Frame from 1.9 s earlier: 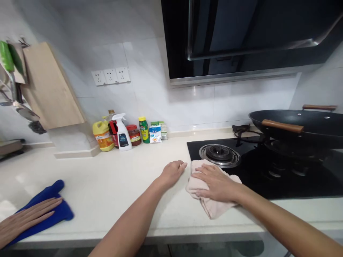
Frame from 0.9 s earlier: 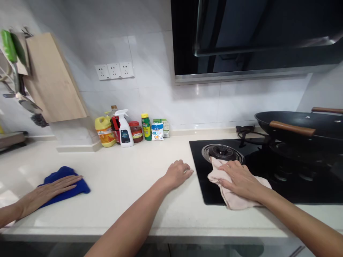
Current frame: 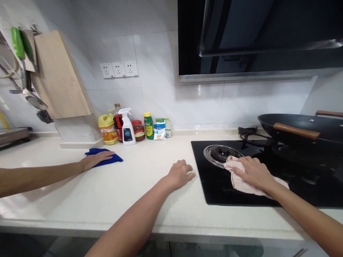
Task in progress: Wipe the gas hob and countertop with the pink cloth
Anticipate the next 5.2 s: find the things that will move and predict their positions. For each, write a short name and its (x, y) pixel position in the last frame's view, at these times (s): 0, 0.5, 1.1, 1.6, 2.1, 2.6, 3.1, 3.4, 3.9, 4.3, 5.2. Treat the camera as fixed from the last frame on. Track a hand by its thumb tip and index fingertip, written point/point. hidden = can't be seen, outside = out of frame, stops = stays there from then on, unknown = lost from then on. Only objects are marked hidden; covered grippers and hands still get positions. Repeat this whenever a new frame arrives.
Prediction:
pink cloth: (250, 178) (228, 186) (214, 175) (225, 194) (218, 172) (224, 189) (221, 178) (220, 183) (221, 182) (216, 179) (195, 174)
left hand: (195, 174)/(192, 172) (195, 174)/(193, 171) (197, 173)/(194, 169) (197, 169)/(195, 170) (198, 170)/(194, 163) (198, 169)/(194, 172) (200, 172)/(197, 163) (205, 177)/(203, 162) (214, 190)/(209, 164) (201, 177)/(203, 168) (203, 180)/(197, 161)
right hand: (234, 168)/(236, 164) (214, 177)/(213, 171) (203, 169)/(201, 162) (213, 194)/(205, 182) (207, 165)/(208, 160) (209, 191)/(204, 179) (206, 169)/(205, 163) (207, 179)/(200, 169) (210, 154)/(213, 161) (209, 157)/(213, 164) (204, 172)/(203, 168)

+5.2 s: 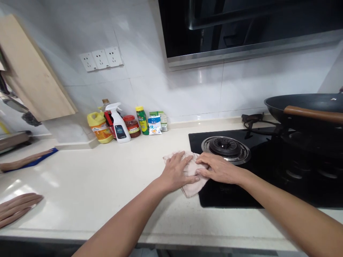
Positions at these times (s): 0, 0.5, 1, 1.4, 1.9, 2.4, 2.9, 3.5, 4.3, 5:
left hand: (197, 179)/(191, 157) (185, 172)/(188, 156) (195, 175)/(187, 156) (193, 174)/(187, 157) stops
right hand: (197, 171)/(197, 166) (200, 161)/(202, 165) (199, 168)/(200, 168) (197, 167)/(200, 169) (199, 166)/(201, 168) (203, 167)/(199, 164) (202, 166)/(200, 164) (202, 167)/(199, 165) stops

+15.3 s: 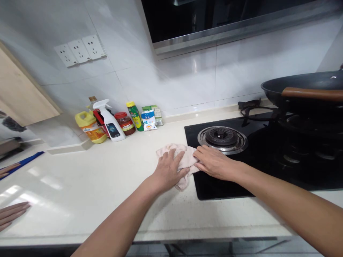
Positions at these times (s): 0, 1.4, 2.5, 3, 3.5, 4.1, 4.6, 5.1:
pink cloth: (181, 163) (183, 156) (195, 213) (217, 179) (236, 172) (193, 214) (187, 213) (180, 212)
left hand: (187, 169)/(183, 153) (193, 158)/(187, 145) (188, 211)/(179, 172) (150, 200)/(152, 187) (155, 200)/(154, 187) (149, 195)/(152, 181) (153, 198)/(154, 184) (150, 196)/(152, 181)
right hand: (196, 164)/(198, 162) (199, 153)/(199, 153) (190, 211)/(180, 188) (212, 176)/(213, 168) (215, 175)/(220, 159) (191, 224)/(189, 212) unknown

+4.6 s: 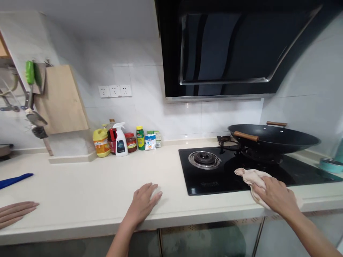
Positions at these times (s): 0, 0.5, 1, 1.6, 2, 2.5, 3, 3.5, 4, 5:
pink cloth: (182, 201) (178, 201) (160, 204) (178, 198) (150, 203) (132, 197) (160, 168) (173, 151) (176, 164) (190, 164)
left hand: (158, 193)/(158, 187) (156, 192)/(157, 184) (152, 191)/(152, 180) (191, 202)/(184, 185) (156, 205)/(153, 192) (139, 198)/(138, 182) (165, 168)/(163, 161) (179, 150)/(176, 147) (179, 167)/(178, 161) (194, 170)/(193, 162)

